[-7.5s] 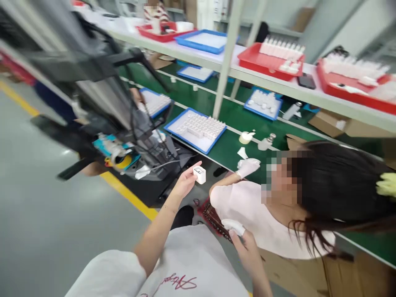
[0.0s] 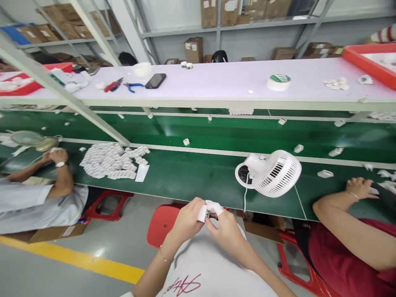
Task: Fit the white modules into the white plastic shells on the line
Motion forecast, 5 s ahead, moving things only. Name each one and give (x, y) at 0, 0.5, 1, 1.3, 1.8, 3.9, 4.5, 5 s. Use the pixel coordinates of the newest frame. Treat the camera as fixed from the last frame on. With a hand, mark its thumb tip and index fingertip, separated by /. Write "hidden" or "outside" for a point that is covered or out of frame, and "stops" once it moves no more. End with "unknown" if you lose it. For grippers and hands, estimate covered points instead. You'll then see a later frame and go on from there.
white plastic shell: (202, 214) (190, 233) (161, 266) (132, 280) (135, 264) (159, 180) (104, 227) (97, 240)
white module with circuit board: (208, 214) (197, 229) (172, 258) (148, 269) (148, 257) (210, 181) stops
left hand: (200, 214)/(207, 211) (186, 238)/(191, 229) (158, 271)/(163, 262) (128, 287)/(135, 276) (131, 267)/(137, 259) (156, 174)/(164, 175) (103, 219)/(115, 216) (96, 235)/(104, 226)
right hand: (209, 218)/(205, 211) (195, 231)/(190, 226) (166, 265)/(163, 264) (137, 283)/(132, 285) (136, 269)/(133, 271) (209, 180)/(211, 178) (205, 178)/(209, 175) (211, 178)/(216, 175)

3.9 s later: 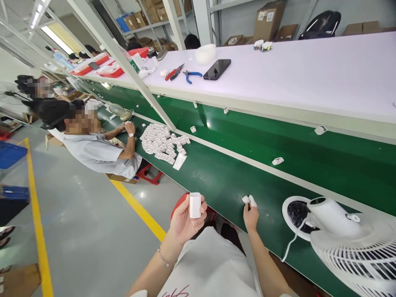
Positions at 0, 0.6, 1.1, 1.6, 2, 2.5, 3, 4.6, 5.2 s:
white plastic shell: (195, 205) (159, 223) (151, 230) (120, 239) (40, 284) (4, 274) outside hidden (72, 121)
left hand: (194, 196)/(202, 200) (140, 217)/(149, 217) (134, 223)/(140, 218) (64, 253)/(78, 241) outside outside outside (45, 119)/(47, 116) (55, 123)/(59, 118)
right hand: (246, 200)/(248, 198) (240, 195)/(246, 192) (249, 199)/(255, 197) (208, 213)/(220, 203) (125, 227)/(132, 218) unknown

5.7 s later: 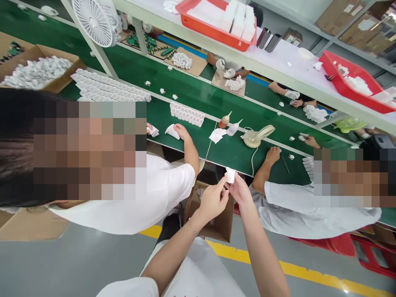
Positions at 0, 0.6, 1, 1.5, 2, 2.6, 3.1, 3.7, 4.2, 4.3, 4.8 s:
white plastic shell: (230, 176) (226, 172) (219, 172) (172, 140) (172, 140) (172, 140) hidden hidden hidden hidden hidden
left hand: (226, 193)/(229, 179) (205, 230)/(211, 225) (199, 238)/(205, 233) (200, 253)/(209, 248) (195, 248)/(202, 243) outside unknown
right hand: (234, 171)/(229, 171) (230, 169)/(227, 168) (224, 169)/(220, 168) (221, 169)/(217, 167) (224, 222)/(222, 218) outside unknown

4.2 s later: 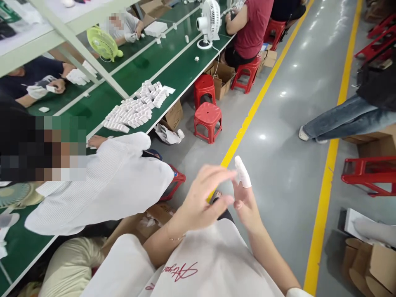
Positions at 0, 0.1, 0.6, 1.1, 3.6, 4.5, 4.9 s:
white module with circuit board: (197, 59) (197, 59) (197, 59) (197, 59) (192, 59) (174, 56) (172, 58)
left hand: (232, 191)/(236, 173) (260, 189)/(261, 184) (226, 102)/(229, 118) (189, 71)/(192, 85) unknown
right hand: (234, 202)/(237, 161) (244, 186)/(247, 147) (223, 118)/(216, 113) unknown

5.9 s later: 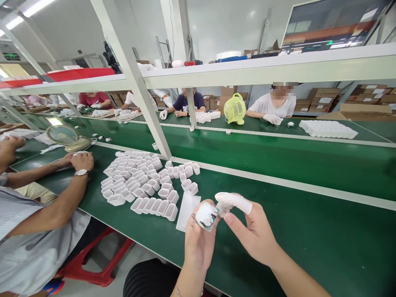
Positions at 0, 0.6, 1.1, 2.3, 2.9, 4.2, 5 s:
white module with circuit board: (207, 216) (212, 214) (215, 213) (219, 195) (222, 189) (267, 203) (243, 239)
white plastic shell: (171, 212) (171, 212) (171, 212) (171, 212) (173, 213) (216, 216) (222, 231)
left hand: (196, 221)/(209, 205) (204, 211)/(214, 209) (208, 210)/(217, 205) (205, 219)/(198, 198) (173, 219)/(176, 207) (224, 235)/(220, 203) (234, 245)/(227, 210)
right hand: (224, 214)/(213, 200) (224, 217)/(213, 213) (227, 217)/(221, 214) (221, 199)/(221, 182) (226, 188)/(220, 178) (272, 209)/(275, 186) (245, 259)/(260, 227)

